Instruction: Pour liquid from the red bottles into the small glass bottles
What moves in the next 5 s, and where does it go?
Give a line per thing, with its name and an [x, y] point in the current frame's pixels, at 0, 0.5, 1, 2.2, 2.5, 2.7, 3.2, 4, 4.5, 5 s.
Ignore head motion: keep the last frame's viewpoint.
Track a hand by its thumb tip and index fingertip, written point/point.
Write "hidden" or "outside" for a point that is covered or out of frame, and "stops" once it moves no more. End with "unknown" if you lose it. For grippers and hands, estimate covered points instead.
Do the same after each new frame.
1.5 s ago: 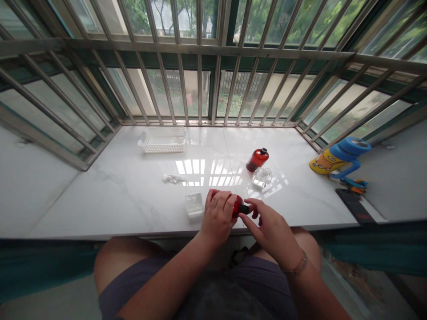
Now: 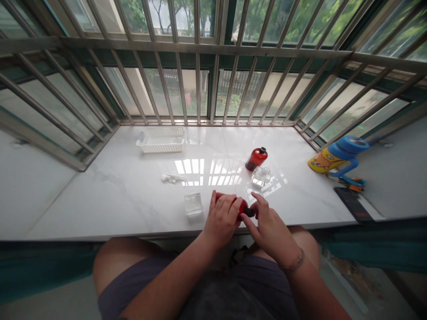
red plastic bottle: [235, 208] [234, 207] [238, 205] [259, 195] stops
small square glass bottle: [193, 206] [193, 206] [193, 206] [193, 206] [193, 206] [193, 206] [193, 206] [199, 212] stops
clear glass stopper: [183, 182] [183, 182] [183, 182] [180, 171] [184, 185] [189, 190] [192, 199] [202, 206] stops
black screw cap: [250, 212] [251, 211] [244, 204] [269, 189] stops
left hand: [239, 215]/[243, 200] [239, 214]/[241, 199] [243, 213]/[236, 194] [183, 176]/[181, 172] [189, 190]/[186, 186] [193, 195]/[190, 191] [194, 214]/[188, 191] [204, 220]/[199, 202] stops
right hand: [244, 214]/[250, 194] [245, 212]/[249, 198] [240, 202]/[247, 193] [268, 196]/[279, 187] [265, 199]/[274, 191] [263, 200]/[273, 192] [241, 212]/[241, 205] [199, 211]/[208, 197] [205, 220]/[216, 195] [211, 217]/[215, 197]

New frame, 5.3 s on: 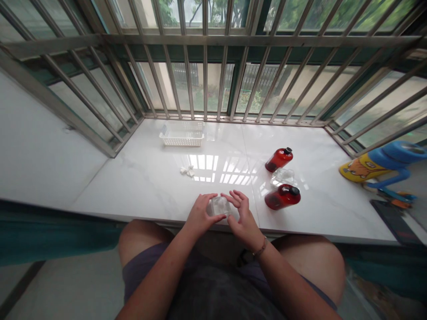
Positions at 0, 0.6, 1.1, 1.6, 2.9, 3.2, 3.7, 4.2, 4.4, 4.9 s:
red plastic bottle: [282, 197] [282, 197] [282, 197] [282, 197] [314, 194] [324, 193] [332, 197] stops
red plastic bottle: [278, 160] [278, 160] [278, 160] [278, 160] [278, 160] [278, 160] [278, 160] [280, 157] [276, 155] [219, 157]
small square glass bottle: [218, 207] [217, 207] [217, 207] [218, 207] [292, 197] [301, 197] [306, 194] stops
small square glass bottle: [283, 178] [283, 178] [283, 178] [283, 178] [283, 178] [283, 178] [283, 178] [283, 178] [281, 179] [270, 168]
clear glass stopper: [220, 204] [222, 202] [223, 203] [223, 204] [293, 195] [302, 196] [272, 157] stops
black screw cap: [294, 190] [294, 190] [294, 190] [294, 190] hidden [339, 188] [348, 192] stops
black screw cap: [288, 150] [288, 150] [288, 150] [288, 150] [288, 150] [288, 150] [288, 150] [288, 150] [283, 148] [221, 150]
left hand: [224, 216]/[218, 196] [223, 215]/[218, 196] [222, 217]/[220, 197] [223, 215]/[220, 197] [295, 210]/[286, 188] [303, 207]/[294, 186] [297, 192]/[292, 178] [285, 165]/[279, 147] [280, 163]/[275, 150] [225, 163]/[217, 151]
right hand: [231, 215]/[234, 196] [225, 208]/[229, 194] [224, 207]/[232, 208] [222, 206]/[232, 212] [309, 190]/[315, 182] [315, 192]/[318, 181] [312, 202]/[332, 189] [286, 193]/[296, 182] [280, 185]/[293, 172] [265, 170]/[270, 160]

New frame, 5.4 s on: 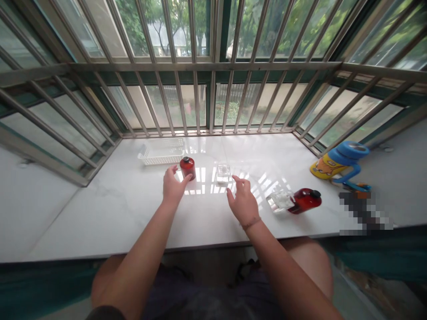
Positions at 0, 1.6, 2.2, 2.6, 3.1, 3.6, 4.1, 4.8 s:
red plastic bottle: [304, 201] [302, 200] [280, 177] stops
crumpled white tissue: [173, 192] [173, 192] [173, 192] [173, 192] [180, 195] [277, 198] [229, 196] [231, 186]
black screw cap: [316, 195] [317, 194] [289, 168] stops
left hand: [189, 176]/[178, 168] [166, 229]/[163, 240] [166, 229]/[163, 241] stops
right hand: [232, 191]/[235, 178] [290, 210]/[313, 211] [272, 186]/[286, 183] [192, 202]/[192, 199] [182, 198]/[184, 196] [279, 200]/[280, 201] [234, 197]/[233, 197] [235, 188]/[233, 191]

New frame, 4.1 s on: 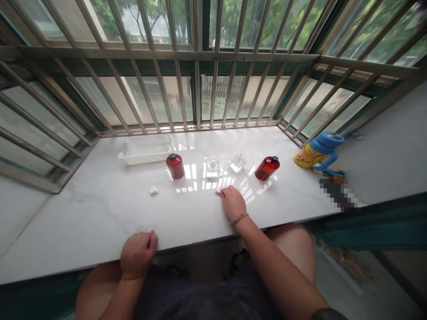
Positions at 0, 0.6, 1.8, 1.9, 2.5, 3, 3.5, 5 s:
red plastic bottle: [175, 166] [175, 166] [175, 166] [175, 166] [175, 166] [175, 166] [174, 184] [178, 186]
small square glass bottle: [212, 168] [212, 168] [212, 168] [212, 168] [212, 168] [212, 168] [212, 168] [211, 197]
crumpled white tissue: [219, 191] [220, 181] [177, 215] [185, 207] [156, 198] stops
black screw cap: [172, 156] [172, 156] [172, 156] [172, 156] [172, 156] [172, 156] [173, 175] [177, 178]
left hand: [153, 233]/[150, 248] [153, 232]/[151, 247] [153, 232]/[151, 247] [153, 233]/[151, 247] [152, 233]/[151, 248] [152, 233]/[150, 248] [151, 234]/[151, 248] [189, 190]/[172, 176]
right hand: [224, 192]/[223, 192] [224, 183]/[223, 186] [180, 217]/[181, 218] [187, 208]/[189, 208] [180, 202]/[179, 203] [181, 170]/[181, 160] [168, 188]/[169, 171] [214, 207]/[211, 200]

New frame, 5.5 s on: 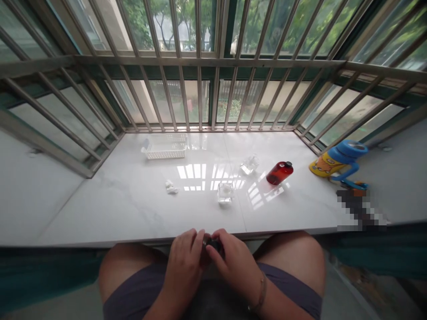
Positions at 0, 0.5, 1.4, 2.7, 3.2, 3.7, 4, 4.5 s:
red plastic bottle: [204, 250] [198, 264] [206, 262] [207, 262] [206, 263] [207, 262] [203, 259] [194, 254]
black screw cap: [214, 244] [214, 247] [214, 254] [214, 257] [216, 261] [216, 259] [221, 246] [251, 204]
left hand: [197, 251]/[203, 233] [200, 278]/[203, 249] [207, 274]/[209, 247] [211, 278]/[214, 247] [210, 279]/[214, 249] [211, 279]/[213, 246] [208, 277]/[208, 243] [200, 268]/[198, 235]
right hand: [210, 248]/[211, 242] [209, 269]/[198, 261] [213, 265]/[209, 253] [218, 268]/[209, 257] [215, 274]/[207, 256] [220, 270]/[210, 262] [221, 252]/[218, 244] [251, 208]/[254, 208]

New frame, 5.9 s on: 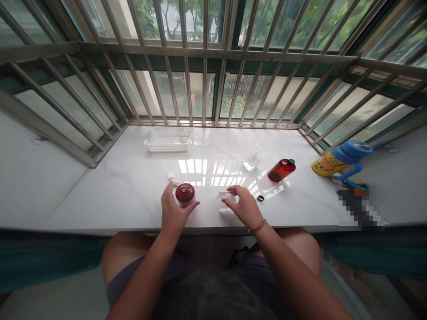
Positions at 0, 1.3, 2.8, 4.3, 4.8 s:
small square glass bottle: [226, 202] [220, 218] stops
clear glass stopper: [228, 197] [226, 216] [226, 214] [226, 213] [232, 210]
left hand: [196, 200]/[172, 183] [224, 230]/[222, 208] [224, 224]/[220, 206] stops
right hand: [224, 199]/[227, 191] [223, 220]/[233, 217] [229, 219]/[230, 194] [225, 214]/[229, 194] [235, 214]/[234, 204]

